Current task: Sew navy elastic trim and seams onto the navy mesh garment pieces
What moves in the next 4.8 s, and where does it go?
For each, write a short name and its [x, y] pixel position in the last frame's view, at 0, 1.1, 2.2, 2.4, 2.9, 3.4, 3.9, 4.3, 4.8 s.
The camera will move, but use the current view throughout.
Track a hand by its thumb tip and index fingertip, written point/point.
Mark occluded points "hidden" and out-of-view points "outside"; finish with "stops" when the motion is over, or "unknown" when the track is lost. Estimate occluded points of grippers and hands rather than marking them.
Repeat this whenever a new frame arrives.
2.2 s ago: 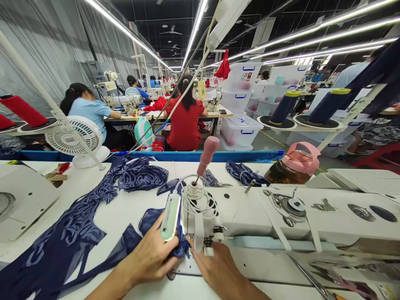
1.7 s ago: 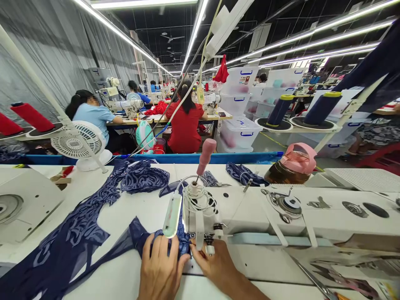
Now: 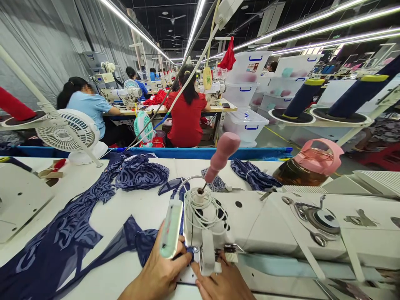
navy mesh garment piece: [152, 242] [151, 243] [146, 249] [147, 248] [146, 248] [146, 249] [147, 248] [149, 249] [150, 240]
left hand: [176, 259]/[189, 258] [184, 251]/[190, 253] [183, 251]/[188, 252] [183, 251]/[189, 252] [182, 253]/[189, 253] [182, 253]/[189, 255] [181, 256]/[191, 256] [175, 269]/[192, 254] [181, 258]/[191, 254]
right hand: [202, 273]/[192, 261] [206, 272]/[190, 257] [211, 275]/[194, 270] [209, 274]/[191, 266] [209, 273]/[192, 262] [209, 275]/[191, 263] [209, 275]/[191, 267] [208, 271]/[191, 256] [212, 267]/[195, 248]

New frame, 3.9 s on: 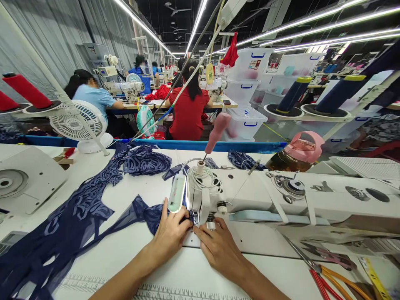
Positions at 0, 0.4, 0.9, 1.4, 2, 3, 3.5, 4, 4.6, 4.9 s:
navy mesh garment piece: [155, 217] [157, 217] [157, 211] [157, 207] [157, 207] [164, 225] [165, 226] [160, 231] [151, 235] [145, 235]
left hand: [183, 224]/[191, 224] [178, 233]/[193, 222] [184, 224]/[192, 221] [178, 221]/[190, 216] [179, 220]/[189, 219] [159, 236]/[157, 241] [157, 247]/[153, 244] [149, 242]/[163, 244] [138, 245]/[146, 245] [141, 249]/[149, 249]
right hand: [206, 235]/[192, 230] [205, 233]/[192, 223] [208, 232]/[195, 218] [210, 230]/[203, 234] [217, 222]/[208, 215] [181, 241]/[170, 235] [171, 237]/[173, 244] [163, 255]/[167, 232] [168, 243]/[158, 231] [155, 258]/[158, 216]

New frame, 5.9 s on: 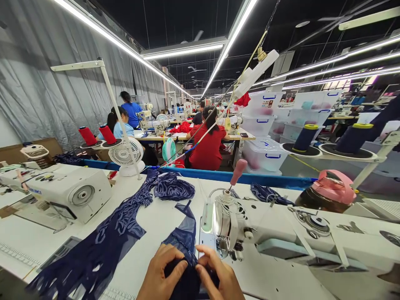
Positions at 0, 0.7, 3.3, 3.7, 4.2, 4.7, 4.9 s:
navy mesh garment piece: [184, 257] [184, 257] [177, 235] [183, 232] [188, 223] stops
left hand: [183, 260]/[182, 266] [191, 266]/[187, 270] unknown
right hand: [201, 262]/[196, 249] [199, 272]/[193, 272] [200, 254]/[198, 258] [229, 270]/[216, 264] [246, 264]/[235, 265] [248, 265]/[234, 260] [248, 263]/[235, 259]

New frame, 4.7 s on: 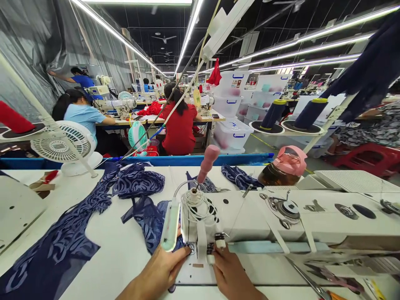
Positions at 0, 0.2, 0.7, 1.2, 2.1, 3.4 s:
left hand: [180, 258]/[191, 253] [171, 264]/[189, 252] [169, 260]/[188, 253] [174, 258]/[186, 255] [172, 256]/[186, 255] [170, 257]/[186, 253]
right hand: [219, 259]/[205, 258] [219, 258]/[206, 258] [217, 258]/[207, 263] [207, 259]/[191, 256] [207, 251]/[193, 253] [207, 259]/[193, 254]

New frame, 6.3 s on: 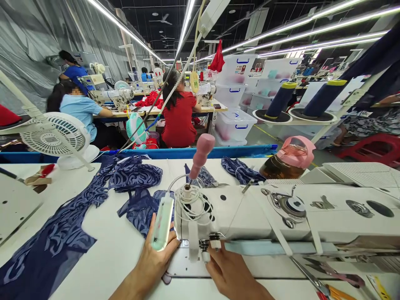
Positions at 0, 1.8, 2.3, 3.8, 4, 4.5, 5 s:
navy mesh garment piece: hidden [137, 263] outside outside outside outside outside

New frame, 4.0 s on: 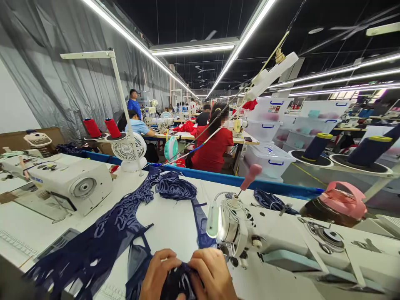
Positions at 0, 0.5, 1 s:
left hand: [180, 279]/[179, 263] [168, 286]/[179, 291] [173, 286]/[180, 289]
right hand: [198, 264]/[190, 270] [209, 282]/[200, 283] [201, 285]/[196, 291]

